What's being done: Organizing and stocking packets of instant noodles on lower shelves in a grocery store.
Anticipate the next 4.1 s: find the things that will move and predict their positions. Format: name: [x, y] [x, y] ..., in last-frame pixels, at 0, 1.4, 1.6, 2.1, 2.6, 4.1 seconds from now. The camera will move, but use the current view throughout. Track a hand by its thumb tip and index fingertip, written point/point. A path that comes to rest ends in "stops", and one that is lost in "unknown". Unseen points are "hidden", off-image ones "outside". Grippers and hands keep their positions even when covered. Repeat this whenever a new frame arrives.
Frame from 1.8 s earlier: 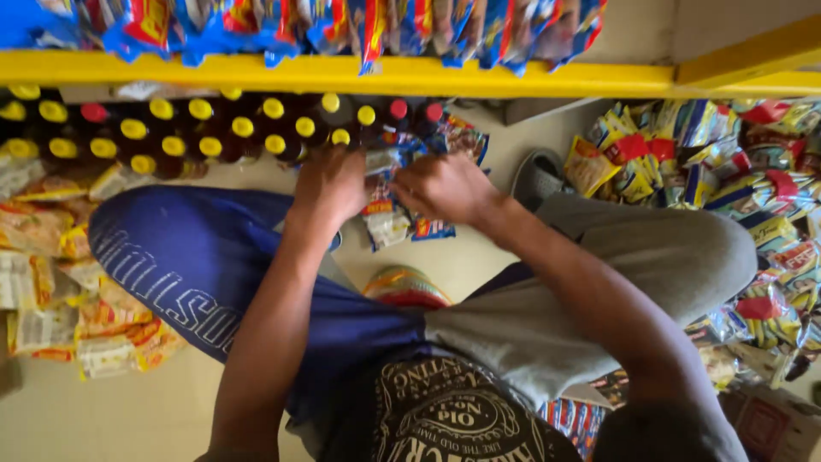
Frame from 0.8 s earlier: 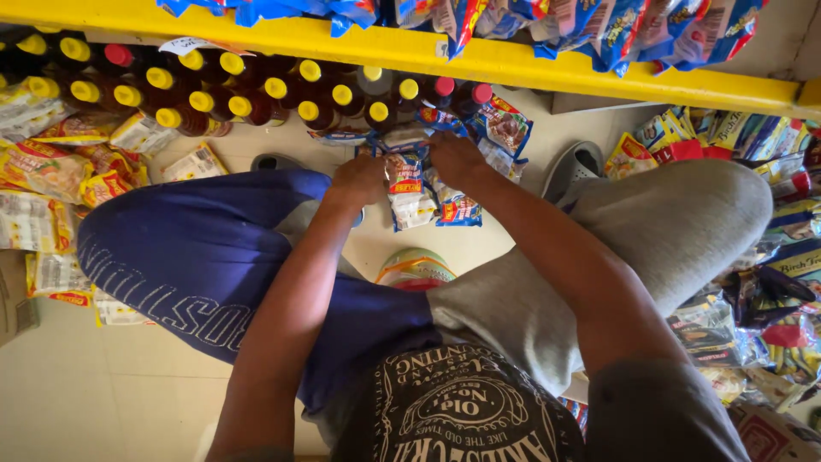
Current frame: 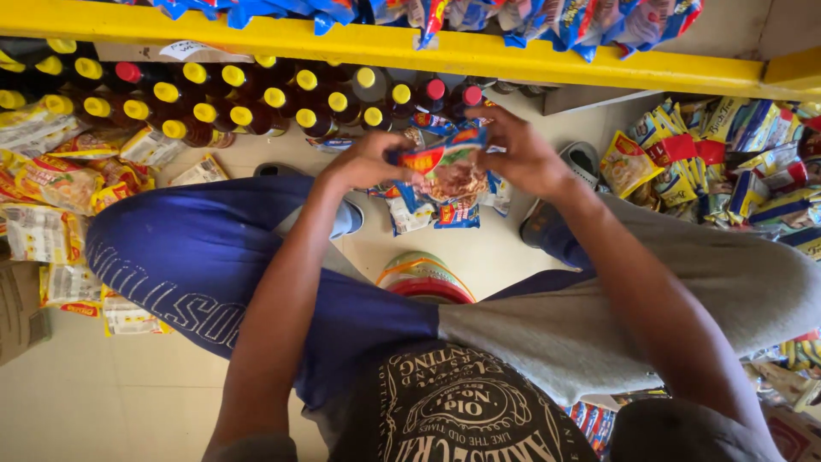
blue Payless instant noodle packet: [448, 167] [477, 114] [477, 116] [484, 142] [600, 157] outside
left hand: [418, 182]/[418, 154] [422, 108]/[438, 105] [416, 106]/[435, 108] [448, 157]/[448, 129] [521, 206]/[517, 152] outside
right hand: [476, 167]/[469, 123] [508, 119]/[504, 104] [525, 110]/[513, 110] [525, 132]/[523, 118] [544, 218]/[587, 159] outside

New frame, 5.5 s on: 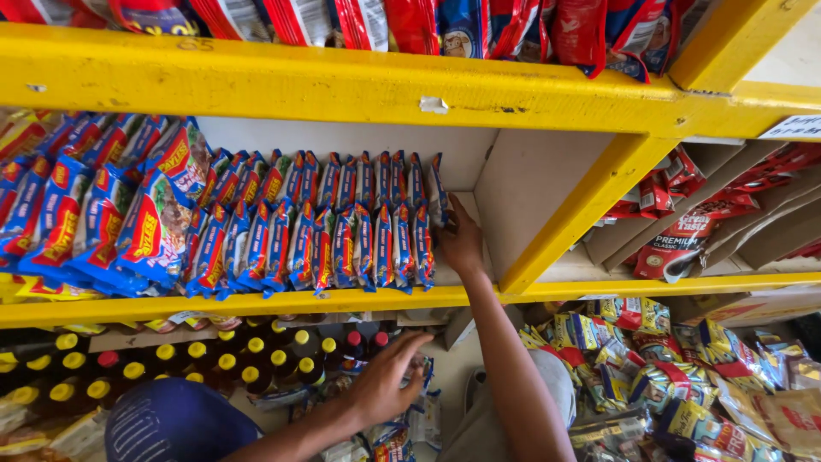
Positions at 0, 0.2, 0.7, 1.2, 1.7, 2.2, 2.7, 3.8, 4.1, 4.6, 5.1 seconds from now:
blue Payless instant noodle packet: hidden hidden hidden hidden hidden hidden [327, 431] [314, 430] [333, 430] [374, 425] [350, 427]
left hand: [417, 374]/[430, 335] [400, 369]/[409, 335] [383, 383]/[390, 350] [379, 405]/[381, 402] [333, 451]/[336, 452] [309, 441]/[308, 440] outside outside/[276, 459] [288, 437]/[282, 434] [312, 438]/[306, 436] [290, 394]/[315, 393]
right hand: [437, 227]/[451, 194] [434, 229]/[443, 189] [433, 236]/[450, 195] [452, 262]/[448, 258] [387, 374]/[391, 384] [352, 394]/[349, 392] [347, 451]/[352, 431] [314, 461]/[328, 456] [331, 429]/[346, 424] [400, 414]/[407, 407] [382, 417]/[392, 410]

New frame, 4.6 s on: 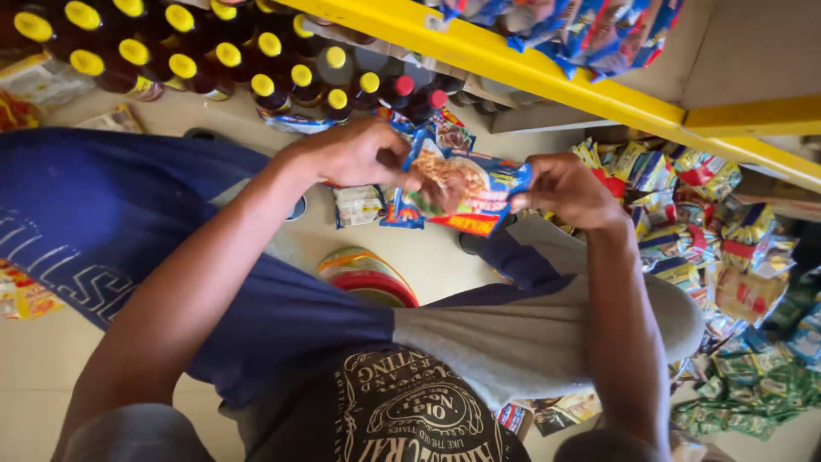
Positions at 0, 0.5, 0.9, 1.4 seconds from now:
blue Payless instant noodle packet: [463, 189] [447, 187] [435, 175] [438, 166]
left hand: [413, 190]/[399, 178] [423, 137]/[443, 142] [441, 114]/[430, 128] [422, 99]/[409, 133]
right hand: [515, 202]/[525, 198] [509, 207]/[524, 204] [502, 196]/[491, 210] [482, 198]/[473, 193]

